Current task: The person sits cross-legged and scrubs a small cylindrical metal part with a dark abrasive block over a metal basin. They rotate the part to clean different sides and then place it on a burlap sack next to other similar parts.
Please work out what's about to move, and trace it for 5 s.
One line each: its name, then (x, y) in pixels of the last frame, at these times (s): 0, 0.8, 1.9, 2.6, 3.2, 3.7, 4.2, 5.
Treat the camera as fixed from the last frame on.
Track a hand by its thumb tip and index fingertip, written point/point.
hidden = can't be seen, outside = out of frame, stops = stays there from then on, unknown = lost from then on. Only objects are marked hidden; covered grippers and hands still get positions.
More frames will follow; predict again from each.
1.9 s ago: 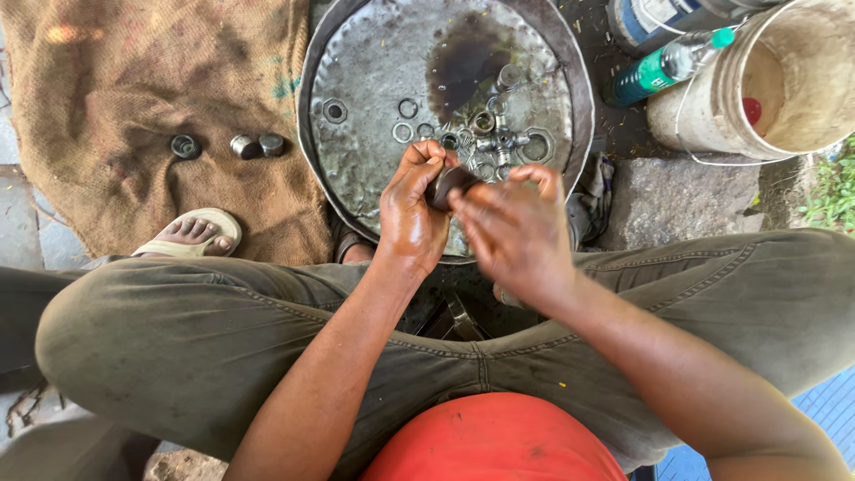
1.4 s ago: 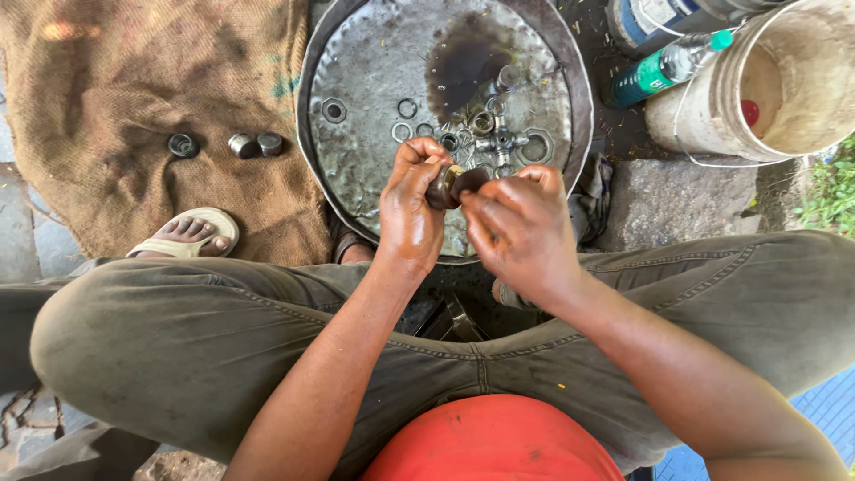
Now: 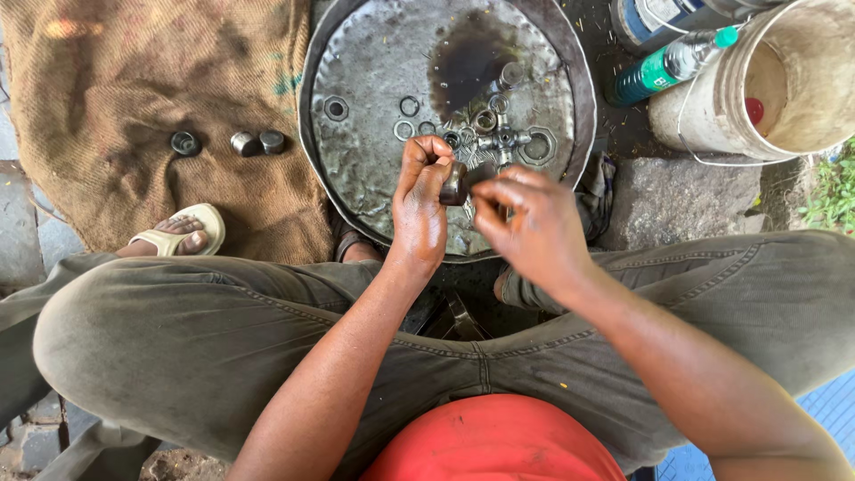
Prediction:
small cylindrical metal cap: (452, 183) (451, 184) (463, 156) (467, 167) (461, 183) (464, 189) stops
dark reddish-brown abrasive piece: (480, 176) (477, 189) (541, 143) (489, 161) (472, 169) stops
left hand: (444, 167)/(443, 157) (440, 165)/(441, 154) (459, 149)/(464, 129) (462, 145)/(464, 153) (461, 135)/(467, 182) (465, 149)/(466, 184) (456, 152)/(458, 188) (461, 152)/(462, 190)
right hand: (482, 202)/(479, 194) (472, 217)/(472, 204) (552, 137)/(549, 129) (496, 195)/(486, 170) (489, 207)/(479, 190) (483, 205)/(479, 187) (478, 203)/(483, 179) (481, 198)/(478, 184)

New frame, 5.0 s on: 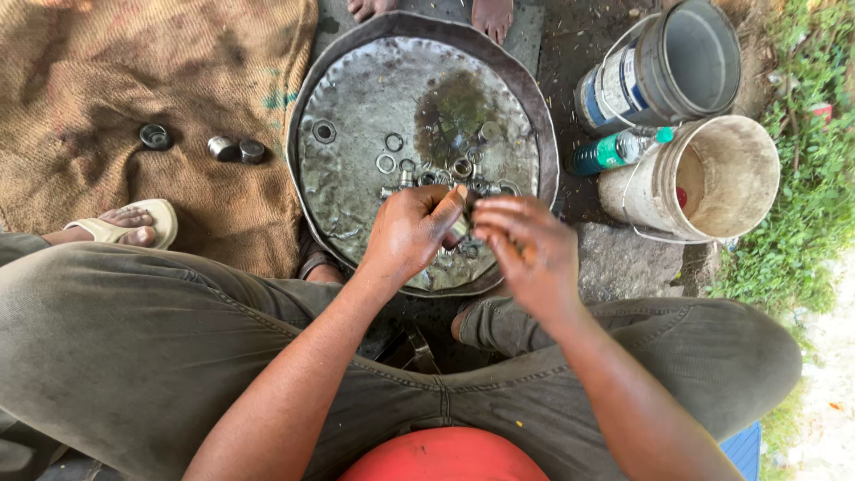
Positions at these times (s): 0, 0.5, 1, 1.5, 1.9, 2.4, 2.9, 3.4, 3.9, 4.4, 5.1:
small cylindrical metal cap: (457, 227) (454, 227) (453, 224) (457, 224) (460, 225) (467, 218) (470, 213) (471, 211) (471, 212) (473, 210) (493, 207)
dark reddish-brown abrasive piece: (473, 206) (466, 210) (461, 216) (466, 215) (477, 196) (485, 193) (492, 187) (491, 188) (493, 191) (496, 193) (492, 240)
left hand: (464, 189)/(455, 223) (458, 188)/(460, 218) (454, 181)/(455, 219) (463, 181)/(455, 221) (465, 189)/(469, 209) (468, 192)/(476, 199) (470, 188)/(483, 186) (469, 193)/(472, 180) (471, 193)/(477, 186) (469, 195)/(478, 187) (493, 221)/(496, 177)
right hand: (476, 233)/(477, 219) (488, 227)/(473, 219) (480, 234)/(460, 234) (478, 238)/(473, 232) (492, 220)/(482, 213) (496, 215)/(489, 210) (505, 217)/(496, 207) (507, 216)/(496, 202) (509, 212)/(495, 205) (509, 218)/(496, 208) (500, 215)/(499, 187)

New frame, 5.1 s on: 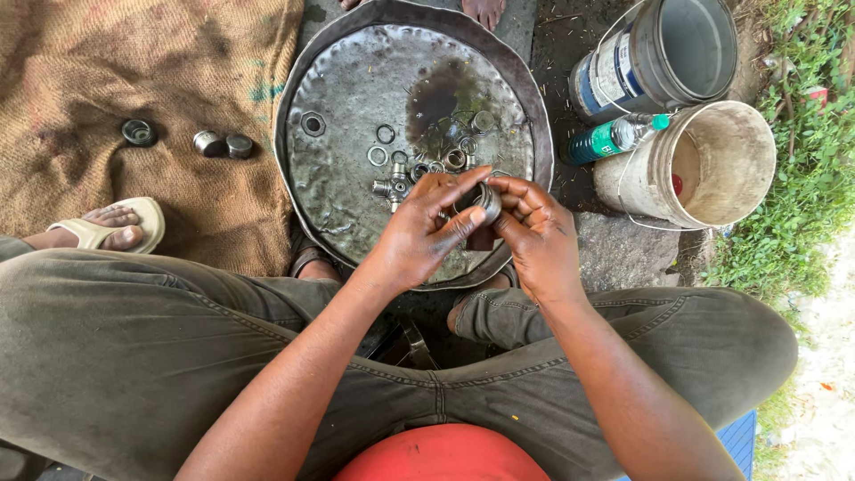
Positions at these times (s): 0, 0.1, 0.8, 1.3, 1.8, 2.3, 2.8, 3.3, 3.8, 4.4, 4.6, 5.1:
small cylindrical metal cap: (481, 204) (475, 198) (467, 208) (467, 208) (456, 207) (458, 190) (468, 197) stops
dark reddish-brown abrasive piece: (481, 238) (476, 237) (483, 191) (485, 190) (474, 199) (502, 190) (486, 193) (475, 196) (496, 181) (478, 201) (494, 182) (497, 186)
left hand: (482, 219)/(484, 173) (483, 218)/(482, 167) (459, 203)/(463, 182) (460, 197)/(468, 186) (452, 190)/(465, 178) (443, 181)/(456, 169) (457, 189)/(465, 179) (454, 202)/(468, 188) (460, 205)/(477, 182) (459, 199)/(480, 175) (458, 202)/(479, 176) (472, 223)/(479, 174)
right hand: (489, 212)/(488, 184) (486, 213)/(490, 182) (509, 212)/(491, 193) (507, 215)/(482, 205) (488, 217)/(467, 221) (516, 219)/(496, 210) (505, 225)/(482, 219) (503, 218)/(482, 212) (513, 204)/(496, 196) (489, 232)/(475, 231) (513, 209)/(495, 202) (520, 212)/(502, 200)

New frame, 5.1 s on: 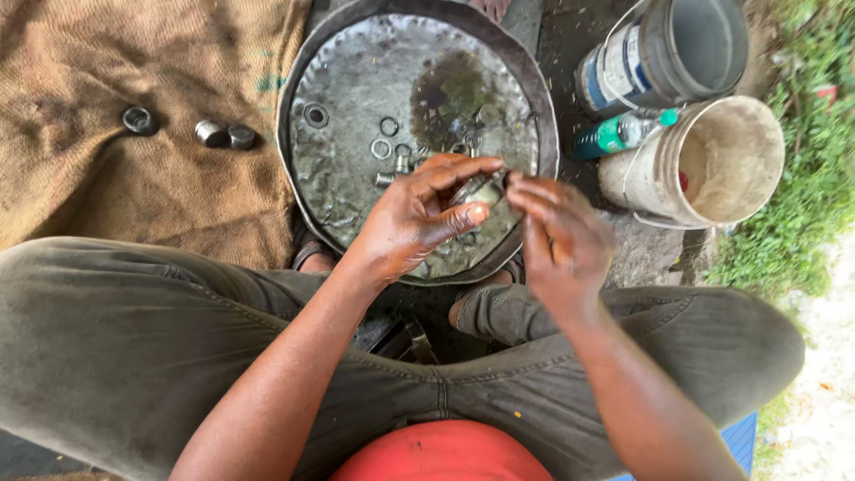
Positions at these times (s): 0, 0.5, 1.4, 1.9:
dark reddish-brown abrasive piece: (509, 179) (507, 176) (500, 194) (509, 183)
left hand: (482, 215)/(491, 166) (490, 228)/(491, 174) stops
right hand: (531, 206)/(515, 194) (532, 199)/(514, 189) (522, 226)/(500, 223) (532, 214)/(509, 206)

